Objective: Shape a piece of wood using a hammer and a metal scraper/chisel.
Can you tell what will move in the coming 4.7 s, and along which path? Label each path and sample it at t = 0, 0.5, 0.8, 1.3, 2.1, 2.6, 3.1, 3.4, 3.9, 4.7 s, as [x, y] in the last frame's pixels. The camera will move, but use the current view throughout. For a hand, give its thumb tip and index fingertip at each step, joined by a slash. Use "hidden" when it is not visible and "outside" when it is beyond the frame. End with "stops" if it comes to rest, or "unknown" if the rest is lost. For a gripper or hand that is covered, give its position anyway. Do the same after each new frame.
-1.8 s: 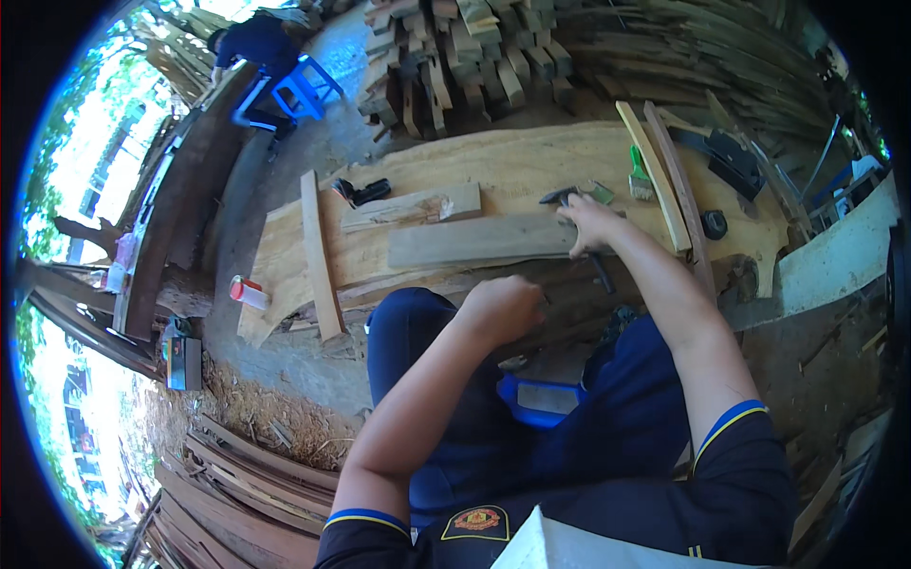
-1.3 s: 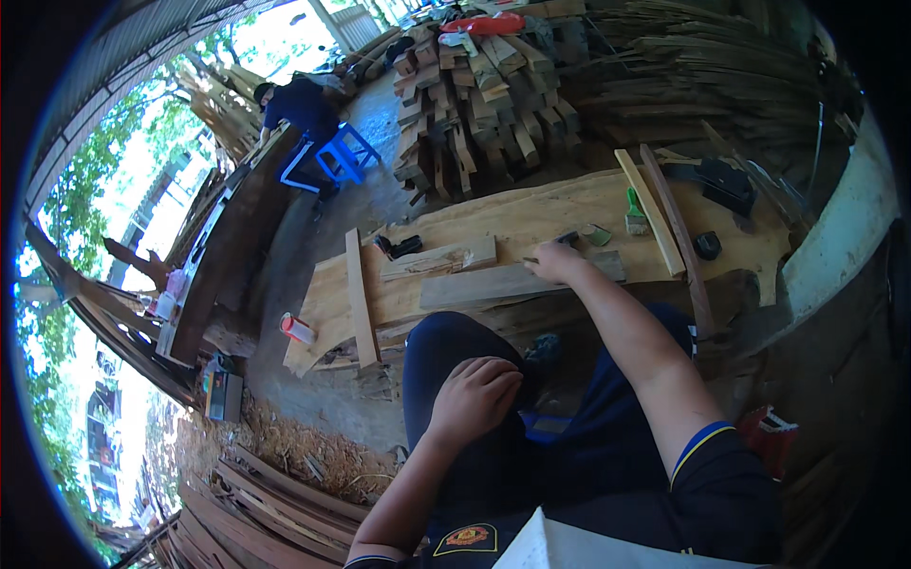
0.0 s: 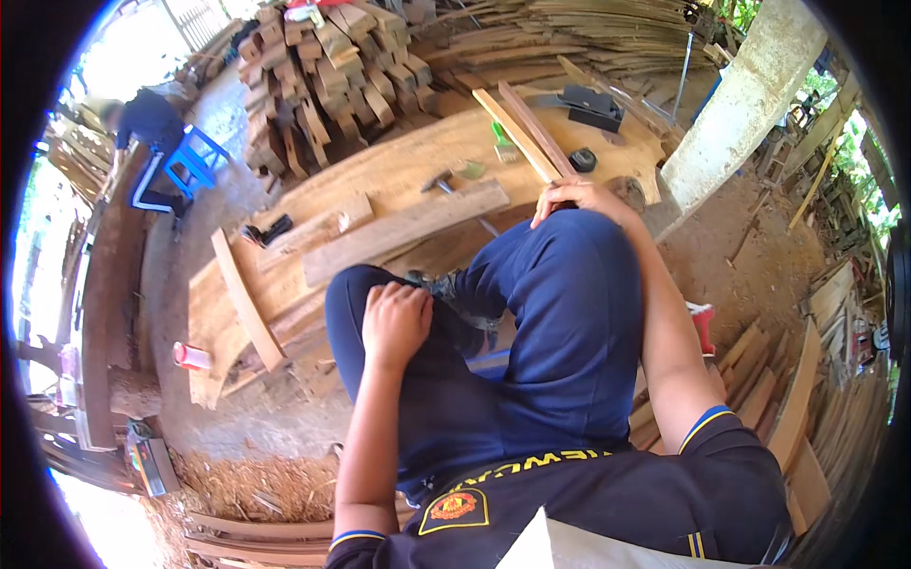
dark-handled hammer: [461, 203] [461, 203] [461, 203] [461, 203] [461, 203] [461, 203] [450, 183] [455, 186] [459, 186] [466, 173]
left hand: [431, 298]/[423, 303] [385, 327]/[381, 328] [395, 320]/[389, 320] [395, 314]/[390, 319] [400, 306]/[394, 295] [410, 256]/[387, 217] [393, 276]/[372, 242] [399, 265]/[368, 238] [406, 260]/[379, 230] [403, 271]/[376, 236]
right hand: [550, 193]/[547, 215] [472, 187]/[468, 210] [528, 220]/[534, 225] [530, 239]/[526, 243] [539, 195]/[541, 194] [520, 191]/[516, 182] [520, 179]/[521, 194] [518, 189]/[523, 198] [513, 191]/[515, 194] [503, 189]/[501, 185]

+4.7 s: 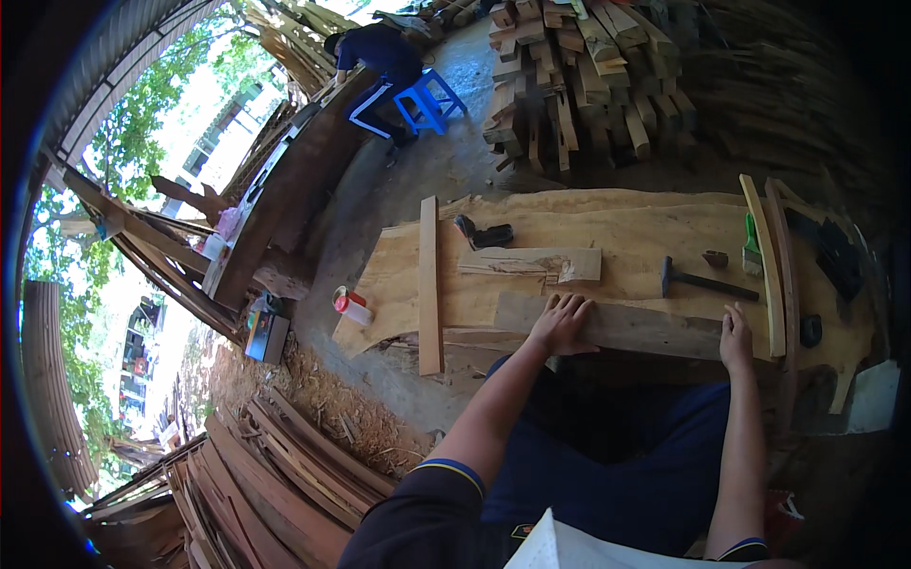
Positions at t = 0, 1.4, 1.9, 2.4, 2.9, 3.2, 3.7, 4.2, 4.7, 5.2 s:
long grey-brown wooden plank: [618, 327] [636, 328] [626, 328] [630, 326] [623, 317] stops
flat metal chisel: hidden [720, 321] [699, 313] [724, 315] [731, 321] [707, 319] [700, 325] [693, 322] [698, 314] [711, 303]
right hand: [728, 315]/[728, 306] [758, 282]/[744, 309] [704, 311]/[705, 304] [713, 311]/[720, 312] [721, 312]/[724, 318] [704, 309]/[707, 313] [702, 314]/[704, 314] [693, 315]/[694, 317] [696, 306]/[699, 310] [705, 297]/[709, 302]

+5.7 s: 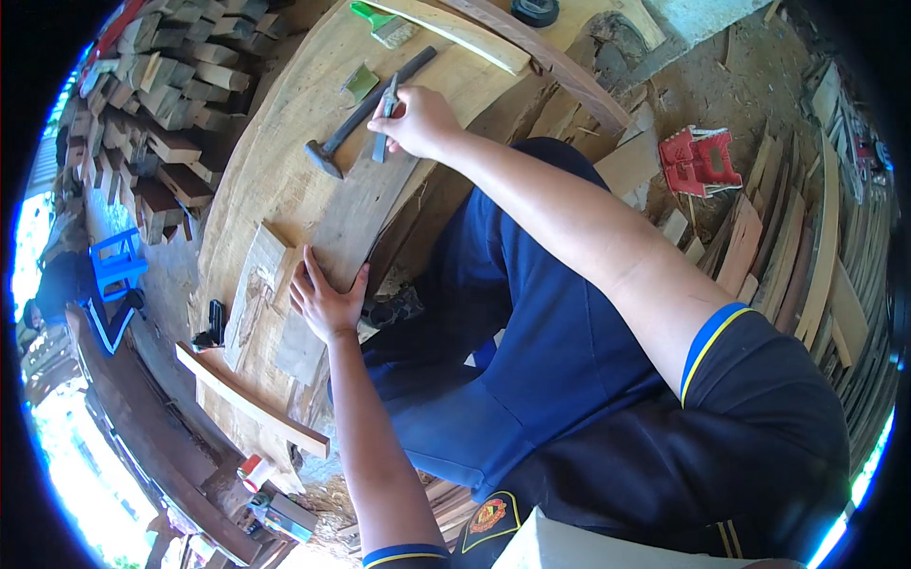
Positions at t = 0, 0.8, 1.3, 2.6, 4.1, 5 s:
flat metal chisel: [386, 119] [425, 76] [415, 88] [369, 157] [403, 113] [398, 120]
right hand: [373, 124]/[383, 121] [408, 74]/[417, 75] [395, 85]/[405, 85] [353, 162]/[363, 157] [387, 98]/[397, 101] [387, 99]/[393, 107]

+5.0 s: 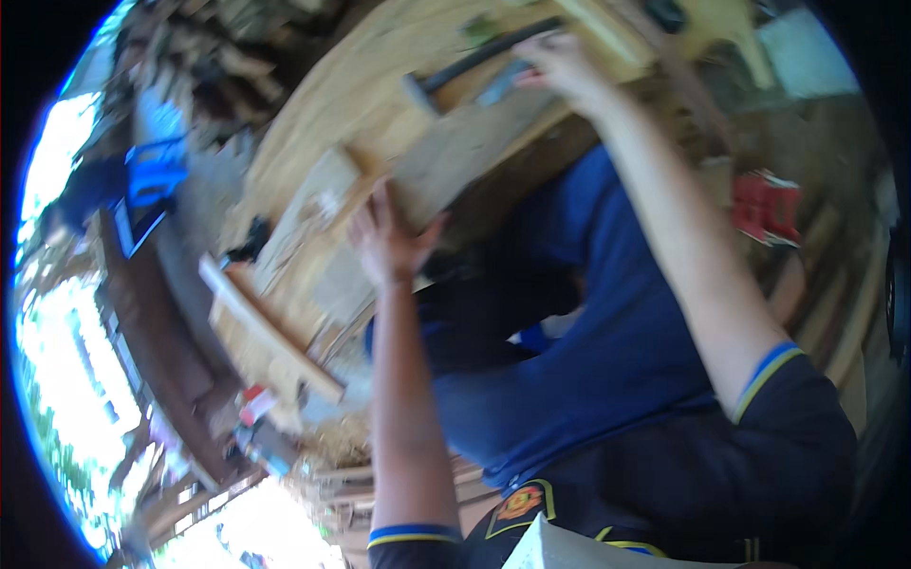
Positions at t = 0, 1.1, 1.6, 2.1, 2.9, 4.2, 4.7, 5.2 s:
long grey-brown wooden plank: [424, 178] [428, 173] [431, 170] [433, 174] [428, 171] [431, 144] [423, 163] [433, 168]
flat metal chisel: [512, 75] [537, 52] [528, 59] [492, 91] [523, 68] [532, 78] [531, 82] [527, 87]
left hand: [440, 216]/[380, 178] [441, 212]/[381, 174] [447, 208]/[387, 170] [443, 213]/[384, 174] [441, 212]/[381, 172] [392, 243]/[347, 214] [400, 240]/[348, 217] [409, 236]/[357, 213]
right hand: [507, 51]/[509, 61] [533, 37]/[544, 47] [519, 51]/[530, 53] [482, 80]/[494, 80] [514, 58]/[517, 54] [532, 64]/[531, 71] [534, 70]/[537, 74] [533, 76]/[541, 82]

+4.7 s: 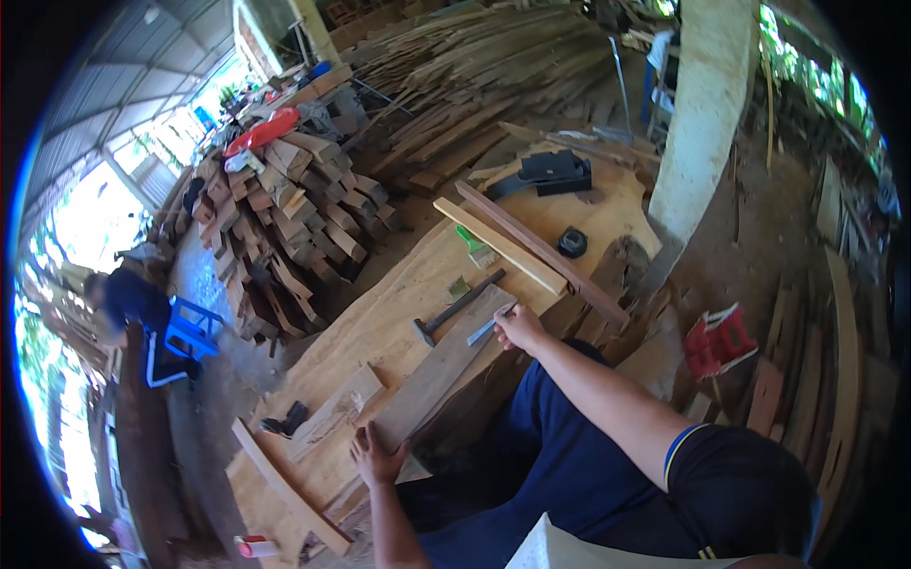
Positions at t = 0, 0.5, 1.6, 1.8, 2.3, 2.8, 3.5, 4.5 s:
flat metal chisel: [492, 324] [491, 328] [495, 323] [505, 311] [500, 314] [499, 316] [502, 311] [513, 302]
left hand: [406, 444]/[367, 422] [413, 441]/[375, 420] [398, 427]/[375, 415] [398, 426]/[375, 413] [394, 429]/[372, 414] stops
right hand: [493, 316]/[496, 318] [494, 320]/[500, 323] [500, 310]/[507, 318] [509, 298]/[514, 302] [496, 308]/[503, 312] [498, 304]/[504, 318] [505, 297]/[508, 313] [517, 287]/[516, 296]

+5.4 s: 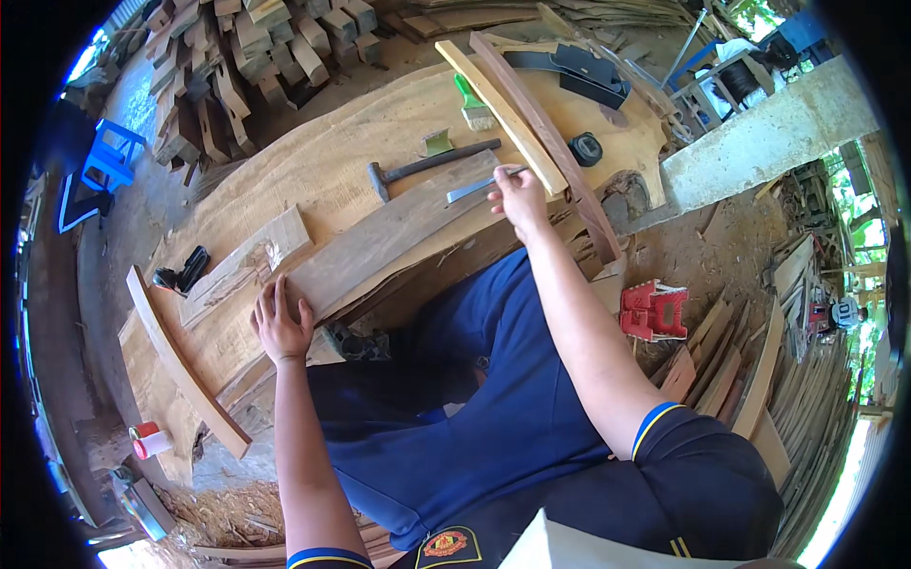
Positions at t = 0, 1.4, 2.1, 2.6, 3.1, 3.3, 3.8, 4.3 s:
long grey-brown wooden plank: [382, 239] [379, 241] [369, 247] [371, 248] [368, 248] [369, 247] [362, 249] [373, 244]
flat metal chisel: [485, 182] [453, 205] [427, 220] [416, 234] [411, 219] [460, 190] [456, 183] [454, 179]
right hand: [498, 169]/[498, 173] [463, 187]/[463, 193] [434, 206]/[437, 210] [423, 216]/[427, 220] [423, 201]/[428, 208] [468, 177]/[471, 185] [464, 171]/[467, 180] [459, 166]/[464, 174]

